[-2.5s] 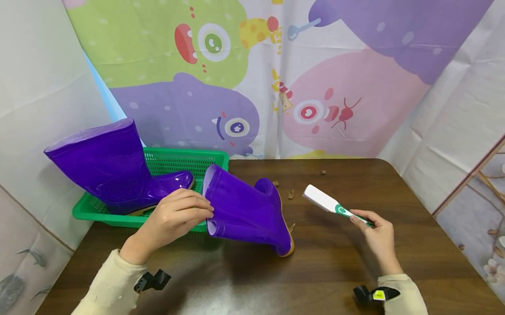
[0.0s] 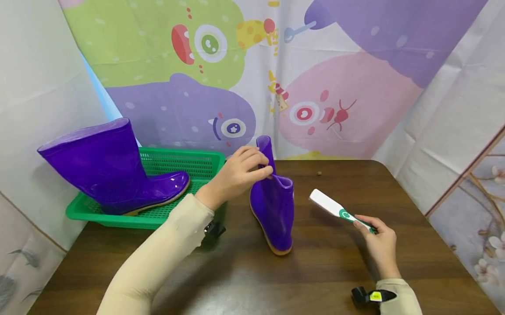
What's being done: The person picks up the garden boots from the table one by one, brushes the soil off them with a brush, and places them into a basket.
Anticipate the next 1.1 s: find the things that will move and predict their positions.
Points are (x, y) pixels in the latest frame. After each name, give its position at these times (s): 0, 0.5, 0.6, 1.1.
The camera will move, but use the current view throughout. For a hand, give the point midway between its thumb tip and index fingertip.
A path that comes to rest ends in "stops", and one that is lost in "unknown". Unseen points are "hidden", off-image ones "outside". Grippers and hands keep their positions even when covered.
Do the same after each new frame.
left hand: (267, 169) (276, 152) (276, 149) unknown

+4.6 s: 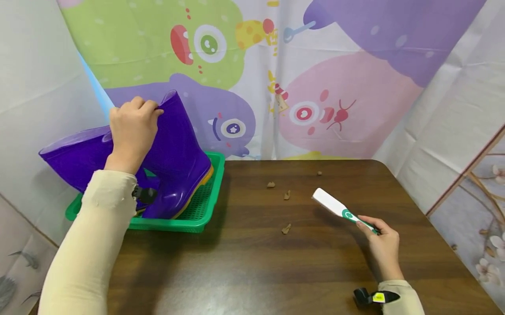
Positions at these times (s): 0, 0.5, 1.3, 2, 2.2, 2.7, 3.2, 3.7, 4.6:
purple rubber boot: (174, 158) (183, 161) (182, 159) (176, 162) (175, 163) (175, 164) (177, 161) (171, 158) (171, 158)
white and green brush: (343, 211) (343, 211) (342, 212) (342, 213) (341, 213) (340, 214) (340, 214) (340, 214) (337, 196)
left hand: (162, 110) (181, 112) (165, 115) (145, 127) (146, 132) (149, 139) (152, 128) (157, 124) (177, 131)
right hand: (351, 216) (351, 216) (351, 216) (350, 217) (350, 217) (348, 218) (348, 218) (348, 218) (345, 200)

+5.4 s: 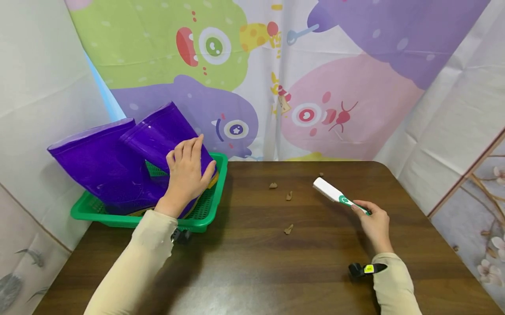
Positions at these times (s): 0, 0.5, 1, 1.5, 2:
left hand: (209, 149) (226, 160) (236, 169) (245, 176) unknown

